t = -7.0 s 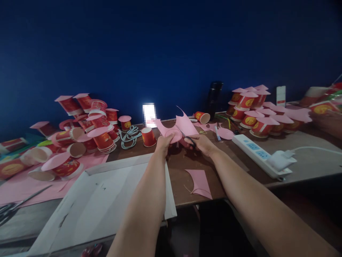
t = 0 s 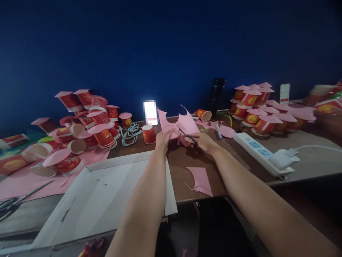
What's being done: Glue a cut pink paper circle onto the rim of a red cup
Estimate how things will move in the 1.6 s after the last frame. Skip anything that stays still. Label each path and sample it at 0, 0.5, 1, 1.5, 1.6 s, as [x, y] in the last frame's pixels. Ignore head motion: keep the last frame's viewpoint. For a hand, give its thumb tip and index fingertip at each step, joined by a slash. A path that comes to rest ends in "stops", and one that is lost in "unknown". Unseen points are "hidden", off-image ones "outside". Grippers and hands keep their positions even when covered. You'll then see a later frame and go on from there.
left hand: [172, 129]/[171, 129] [170, 126]/[170, 128] [179, 130]/[178, 131] stops

